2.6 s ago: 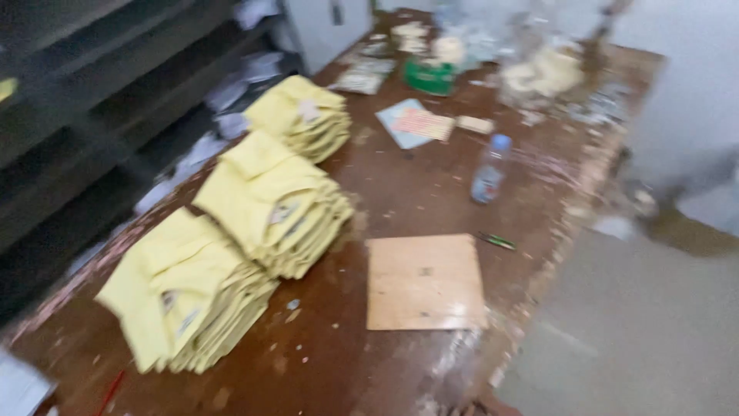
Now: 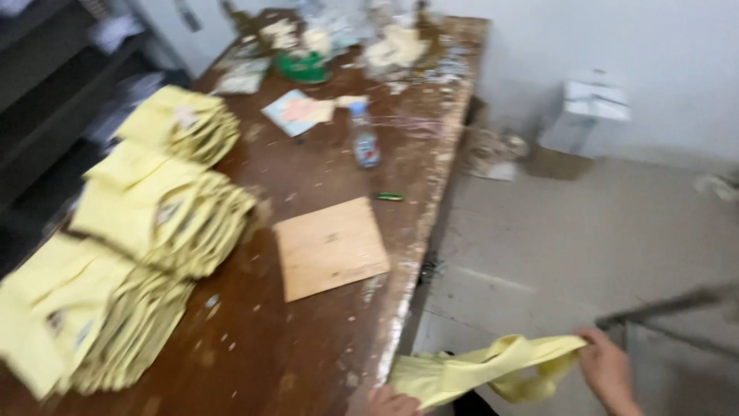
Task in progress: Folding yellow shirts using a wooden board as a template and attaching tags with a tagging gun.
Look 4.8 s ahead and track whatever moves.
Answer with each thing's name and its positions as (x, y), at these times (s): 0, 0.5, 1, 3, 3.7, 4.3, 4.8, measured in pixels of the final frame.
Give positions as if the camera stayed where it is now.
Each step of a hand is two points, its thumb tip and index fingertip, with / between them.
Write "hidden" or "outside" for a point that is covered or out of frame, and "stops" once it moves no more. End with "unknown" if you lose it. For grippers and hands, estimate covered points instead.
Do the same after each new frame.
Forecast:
yellow long-sleeved shirt: (491, 367) (363, 245) (296, 319) (298, 316) (293, 327) (293, 327) (313, 321)
wooden folding board: (331, 247) (331, 247) (331, 247) (286, 180) outside (296, 411) outside
right hand: (586, 352)/(577, 337) (244, 288)/(224, 285) (317, 288)/(306, 272) (279, 197)/(290, 193) outside (436, 324)/(433, 315) (407, 303)/(398, 319)

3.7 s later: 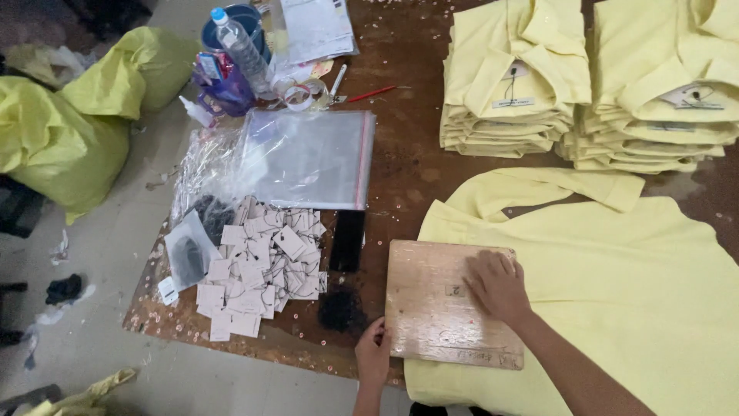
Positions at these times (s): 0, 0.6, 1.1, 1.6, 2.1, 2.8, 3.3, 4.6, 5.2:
yellow long-sleeved shirt: (583, 295) (583, 295) (610, 330) (651, 358) (607, 312) (616, 293) (627, 267) (602, 304) (605, 301)
wooden folding board: (453, 304) (462, 297) (409, 285) stops
left hand: (388, 330)/(384, 318) (399, 322)/(390, 311) outside/(447, 406) (458, 374)/(430, 341) (409, 370)/(389, 355) (493, 330)/(494, 327) (446, 296)/(440, 293) (461, 285)/(456, 292) (461, 284)/(461, 288)
right hand: (469, 279)/(471, 262) outside outside outside (676, 397)/(693, 385) (612, 270)/(612, 249) (715, 308)/(699, 281) (721, 338)/(710, 333) (568, 216)/(568, 199)

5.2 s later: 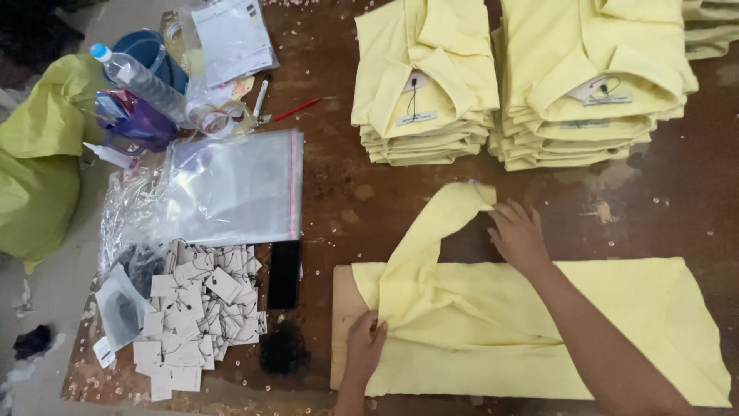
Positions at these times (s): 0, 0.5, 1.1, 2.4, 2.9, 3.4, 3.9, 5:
yellow long-sleeved shirt: (525, 327) (537, 341) (526, 338) (529, 325) (499, 329) (465, 340) (392, 320) (438, 338)
wooden folding board: (344, 314) (344, 314) (344, 314) (344, 314) (344, 314) (344, 314) (344, 314) (526, 335)
left hand: (384, 321)/(387, 324) (397, 327)/(412, 316) (394, 362)/(382, 336) (713, 400)/(713, 367) (613, 396)/(597, 379) outside/(602, 404) (350, 382)/(357, 381) outside
right hand: (492, 231)/(491, 213) outside (403, 317)/(410, 287) (671, 284)/(667, 283) (647, 335)/(623, 324) (562, 333)/(557, 341) (332, 309)/(319, 305) (477, 326)/(471, 329)

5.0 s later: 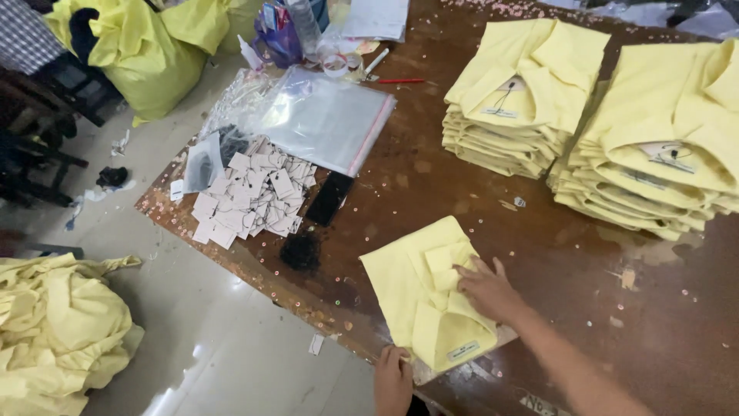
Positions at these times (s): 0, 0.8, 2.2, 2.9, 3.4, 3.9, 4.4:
yellow long-sleeved shirt: (430, 295) (435, 290) (429, 310) (421, 304) (420, 273) (424, 276) (435, 277)
wooden folding board: (503, 336) (432, 376) (451, 394) (455, 385) (452, 335) (483, 368) (599, 335)
left hand: (403, 364)/(407, 362) (427, 335)/(422, 319) (473, 330)/(479, 328) (436, 300)/(447, 286) (435, 265)/(444, 250) (437, 272)/(440, 254) (448, 315)/(453, 293)
right hand: (467, 296)/(460, 299) (502, 292)/(506, 283) (492, 300)/(499, 287) (479, 388)/(470, 408) (443, 339)/(439, 330) (528, 400)/(519, 404) (605, 379)/(621, 374)

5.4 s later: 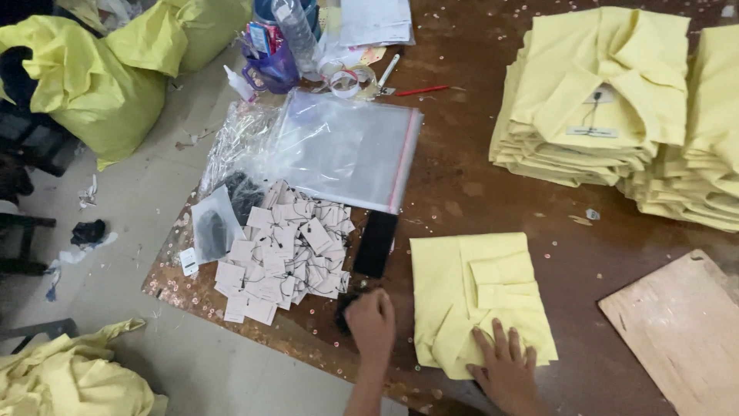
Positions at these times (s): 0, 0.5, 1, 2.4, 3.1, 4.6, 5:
yellow long-sleeved shirt: (480, 303) (477, 300) (484, 305) (511, 324) (506, 321) (506, 324) (509, 329)
paper hang tag with black string: hidden (309, 229) (464, 354) (555, 391) (553, 395) (558, 398) (555, 402)
left hand: (383, 297)/(386, 299) (318, 227)/(299, 227) (472, 360)/(474, 362) (562, 390)/(557, 395) (552, 397)/(556, 391) (563, 404)/(574, 374) (566, 401)/(574, 373)
right hand: (468, 366)/(477, 329) (466, 363)/(475, 326) (498, 361)/(494, 338) (559, 393)/(552, 395) (549, 402)/(539, 390) (557, 388)/(552, 387) (552, 387)/(548, 387)

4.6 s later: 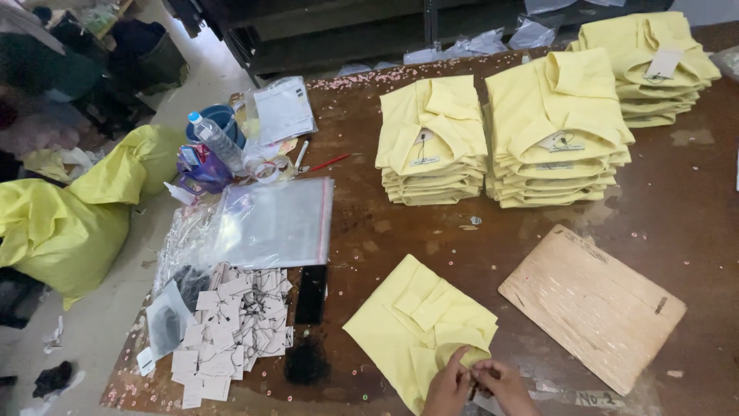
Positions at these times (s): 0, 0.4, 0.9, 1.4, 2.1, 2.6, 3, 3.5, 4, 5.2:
left hand: (465, 375)/(468, 346) (462, 370)/(465, 344) (459, 365)/(460, 338) (463, 370)/(465, 342) (463, 366)/(462, 341) (460, 365)/(462, 339) (462, 367)/(463, 339) (461, 366)/(461, 337) (464, 364)/(466, 338) (444, 377)/(431, 343)
right hand: (476, 370)/(473, 371) (471, 370)/(470, 372) (473, 365)/(473, 364) (472, 368)/(471, 370) (470, 368)/(471, 371) (470, 364)/(470, 365) (474, 366)/(472, 369) (474, 362)/(472, 363) (473, 362)/(470, 364) (488, 402)/(491, 401)

